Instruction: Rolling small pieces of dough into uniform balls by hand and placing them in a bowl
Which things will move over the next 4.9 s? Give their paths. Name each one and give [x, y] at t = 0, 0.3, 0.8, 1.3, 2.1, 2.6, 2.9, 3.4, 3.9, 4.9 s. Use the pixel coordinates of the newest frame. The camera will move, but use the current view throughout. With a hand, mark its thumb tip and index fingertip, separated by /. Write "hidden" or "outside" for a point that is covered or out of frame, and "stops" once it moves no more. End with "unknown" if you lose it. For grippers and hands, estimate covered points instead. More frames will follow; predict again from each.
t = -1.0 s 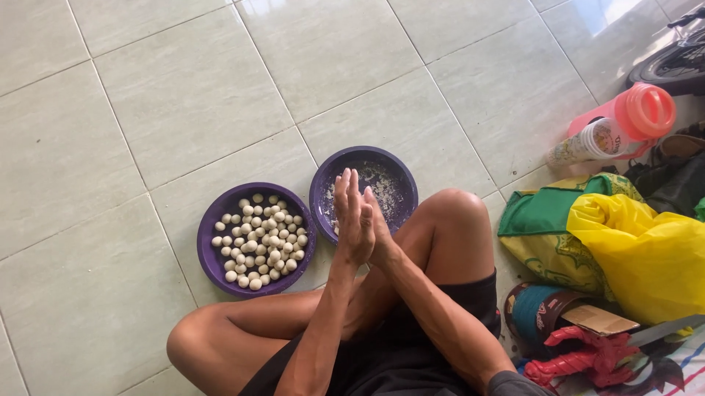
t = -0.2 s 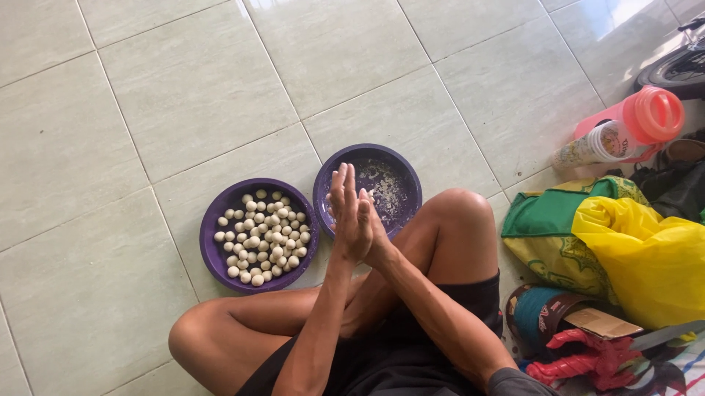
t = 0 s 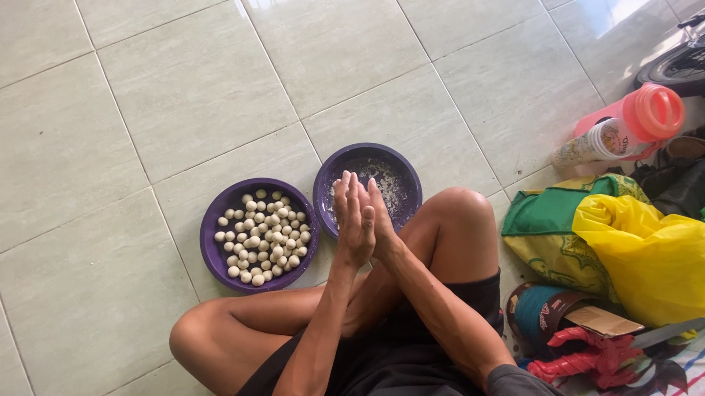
left hand: [362, 201]/[352, 169] [359, 195]/[348, 164] [356, 195]/[345, 163] [346, 195]/[337, 166] [345, 196]/[337, 167] [345, 195]/[337, 166] [347, 196]/[338, 167] [351, 198]/[343, 168] [362, 197]/[353, 169] [379, 210]/[368, 177]
right hand: [371, 181]/[345, 176] [374, 188]/[347, 182] [361, 188]/[338, 182] [361, 194]/[353, 187] [357, 219]/[351, 179] [354, 219]/[349, 178] [355, 219]/[350, 179] [356, 219]/[351, 180] [357, 218]/[353, 180] [365, 217]/[362, 180]

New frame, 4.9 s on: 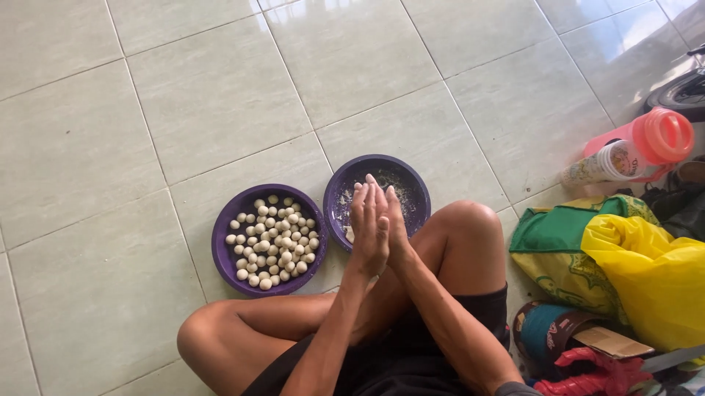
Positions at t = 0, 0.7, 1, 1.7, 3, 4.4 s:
left hand: [386, 215]/[376, 183] [376, 215]/[364, 176] [379, 217]/[366, 178] [373, 200]/[362, 164] [367, 200]/[356, 169] [361, 204]/[353, 170]

